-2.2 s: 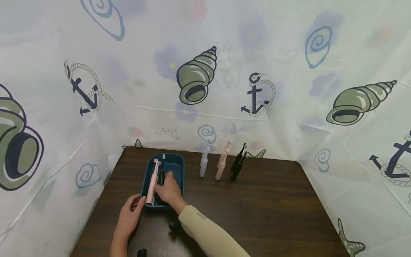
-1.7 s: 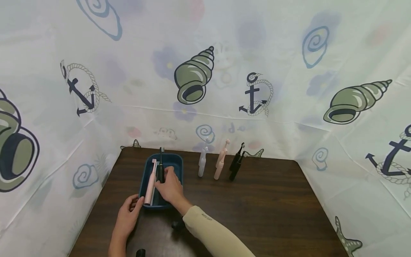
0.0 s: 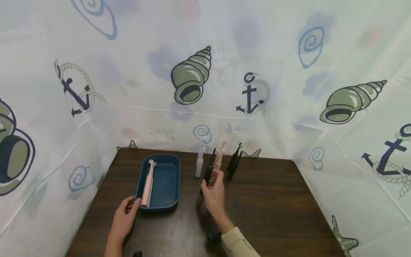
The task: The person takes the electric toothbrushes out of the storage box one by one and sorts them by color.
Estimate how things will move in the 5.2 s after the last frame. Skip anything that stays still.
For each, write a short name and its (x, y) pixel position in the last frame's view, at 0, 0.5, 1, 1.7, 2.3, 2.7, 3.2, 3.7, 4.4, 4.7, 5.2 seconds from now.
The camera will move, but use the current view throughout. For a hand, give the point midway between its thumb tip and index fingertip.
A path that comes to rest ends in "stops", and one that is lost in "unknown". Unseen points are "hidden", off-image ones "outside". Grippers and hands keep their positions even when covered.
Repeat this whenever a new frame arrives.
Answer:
black electric toothbrush: (208, 174) (226, 177) (237, 182) stops
right hand: (202, 175) (220, 178) (229, 179) (232, 180) (231, 181) (232, 184) (223, 185) (200, 182) (160, 181) (148, 185) (139, 187)

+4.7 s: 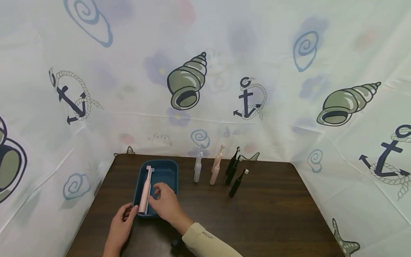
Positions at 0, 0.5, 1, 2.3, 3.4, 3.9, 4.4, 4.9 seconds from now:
pink electric toothbrush: (145, 191) (146, 189) (145, 189) (149, 188) (167, 180) (184, 177) (194, 176) (203, 177)
right hand: (146, 191) (136, 194) (138, 192) (143, 190) (161, 181) (178, 177) (187, 177) (197, 178)

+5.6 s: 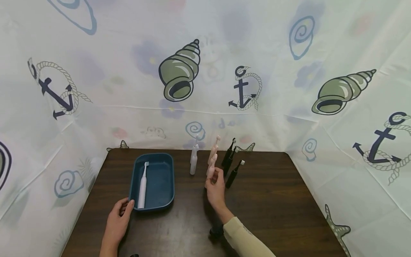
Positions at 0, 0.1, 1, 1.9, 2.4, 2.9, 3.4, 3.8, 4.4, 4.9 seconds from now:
right hand: (204, 173) (205, 173) (207, 174) (208, 178) (205, 182) (193, 180) (172, 179) (155, 179) (139, 186) (135, 190)

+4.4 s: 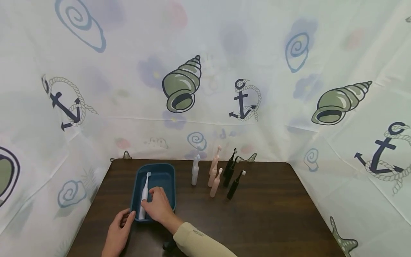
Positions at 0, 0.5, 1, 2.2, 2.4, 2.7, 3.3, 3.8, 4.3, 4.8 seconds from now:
white electric toothbrush: (145, 196) (144, 195) (144, 194) (146, 191) (147, 190) (151, 187) (160, 179) (174, 173) (183, 172) (190, 176)
right hand: (141, 196) (137, 199) (139, 197) (140, 191) (141, 190) (146, 185) (154, 178) (169, 173) (177, 172) (184, 176)

